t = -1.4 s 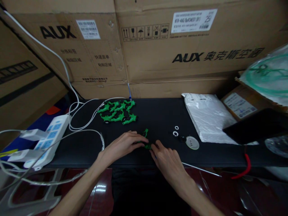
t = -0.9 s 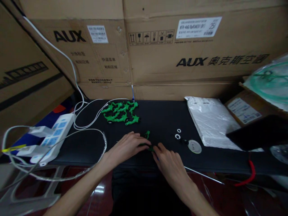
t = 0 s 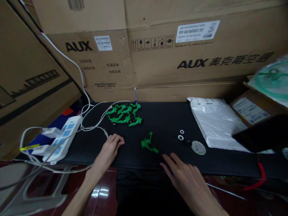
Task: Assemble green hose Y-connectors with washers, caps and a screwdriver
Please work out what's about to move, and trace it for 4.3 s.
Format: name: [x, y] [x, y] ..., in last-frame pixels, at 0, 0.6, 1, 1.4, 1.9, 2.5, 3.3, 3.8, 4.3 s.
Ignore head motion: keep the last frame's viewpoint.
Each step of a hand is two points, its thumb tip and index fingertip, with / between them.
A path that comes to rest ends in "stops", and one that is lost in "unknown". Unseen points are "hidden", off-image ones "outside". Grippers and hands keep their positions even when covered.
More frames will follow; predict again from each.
blue-handled screwdriver: [212, 186] [204, 191] [194, 184] [229, 168] [192, 145] [179, 141] [154, 122] [161, 122] [164, 119]
left hand: [123, 141]/[124, 144] [150, 141]/[153, 142] [151, 144]/[155, 143] [152, 150]/[156, 149] [154, 151]/[156, 149] [154, 151]/[156, 148] [154, 152]/[155, 149] [154, 153]/[155, 142] [155, 152]/[155, 147]
right hand: [166, 164]/[162, 155] [172, 170]/[167, 161] [174, 166]/[164, 159] [191, 149]/[180, 141] [227, 124]/[193, 134] [200, 112]/[181, 131] [158, 102]/[145, 113] [153, 108]/[164, 110] [158, 114]/[159, 111]

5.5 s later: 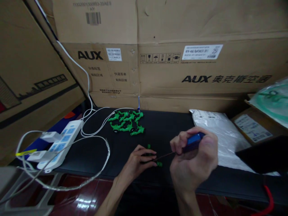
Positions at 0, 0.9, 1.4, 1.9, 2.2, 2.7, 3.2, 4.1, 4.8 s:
blue-handled screwdriver: [184, 147] [169, 152] [162, 139] [169, 137] [166, 141] [163, 136] [166, 134] [163, 138] [168, 141]
right hand: [202, 132]/[189, 134] [159, 162]/[157, 183] [173, 125]/[161, 132] [179, 118]/[172, 123] [165, 138]/[161, 152] [169, 119]/[161, 125] [170, 114]/[168, 123] [167, 124]/[156, 133] [178, 123]/[167, 129]

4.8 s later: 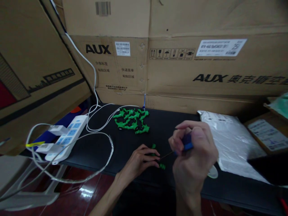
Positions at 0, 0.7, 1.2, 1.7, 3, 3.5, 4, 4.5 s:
blue-handled screwdriver: [183, 146] [182, 148] [177, 140] [186, 152] hidden [179, 138] [187, 143] [182, 141]
right hand: [196, 126]/[181, 133] [196, 129]/[187, 135] [171, 126]/[168, 137] [188, 152]/[185, 175] unknown

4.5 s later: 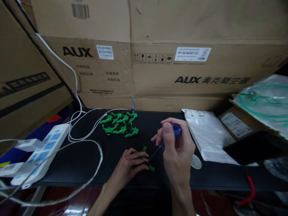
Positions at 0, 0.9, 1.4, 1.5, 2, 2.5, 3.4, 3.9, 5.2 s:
green hose Y-connector: [145, 160] [145, 159] [144, 161] [144, 161] [144, 160] [148, 153] [156, 140] [157, 141] [159, 141]
blue-handled screwdriver: [166, 140] [216, 155] [211, 152] stops
left hand: [148, 168]/[150, 164] [149, 165]/[151, 157] [140, 162]/[140, 151] [139, 164]/[137, 151] [146, 158]/[140, 146] [154, 151]/[147, 145] [159, 139]/[157, 135] [159, 136]/[155, 138] [159, 138]/[159, 137]
right hand: [166, 126]/[162, 127] [227, 169]/[209, 157] [216, 168]/[209, 157] [204, 167]/[198, 158] [180, 156]/[177, 150] [170, 149]/[167, 150] [159, 133]/[159, 133] [159, 136]/[157, 135] [158, 137]/[158, 138]

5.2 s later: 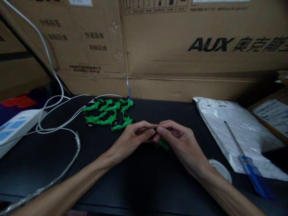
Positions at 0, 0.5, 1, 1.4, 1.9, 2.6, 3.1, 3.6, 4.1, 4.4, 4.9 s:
green hose Y-connector: [158, 137] [157, 137] [157, 136] [153, 128] [147, 122] [151, 139] [151, 140] [149, 137] [151, 137] [151, 139] [149, 132]
left hand: [158, 132]/[159, 131] [155, 131]/[160, 128] [155, 131]/[161, 129] [148, 121]/[152, 119] [146, 116]/[145, 111] [159, 143]/[159, 122] [160, 146]/[162, 131] [158, 142]/[156, 134] [158, 140]/[163, 136] [158, 133]/[166, 133] [156, 130]/[155, 130]
right hand: [157, 130]/[157, 132] [158, 130]/[157, 133] [157, 127]/[157, 129] [160, 126]/[159, 126] [156, 132]/[155, 129] [160, 133]/[158, 135] [182, 147]/[180, 145] [165, 141]/[168, 141] [153, 128]/[157, 128] [154, 128]/[156, 128] [152, 129]/[152, 127]

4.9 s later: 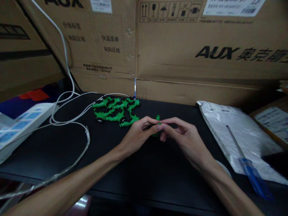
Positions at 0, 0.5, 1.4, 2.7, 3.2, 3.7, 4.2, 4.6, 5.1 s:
green hose Y-connector: [158, 128] [158, 123] [158, 123] [156, 123] [157, 122] [156, 125] [148, 128] [153, 126] [156, 138]
left hand: [164, 127]/[162, 127] [161, 128]/[159, 126] [160, 128]/[159, 129] [158, 124]/[156, 120] [159, 121]/[161, 116] [157, 119]/[159, 114] [150, 111]/[149, 113] [160, 121]/[152, 107] [162, 124]/[164, 122]
right hand: [161, 126]/[159, 124] [161, 128]/[161, 126] [162, 127]/[161, 129] [159, 126]/[161, 126] [164, 121]/[163, 120] [152, 136]/[157, 119] [155, 130]/[153, 128] [171, 123]/[165, 122] [194, 151]/[189, 148]

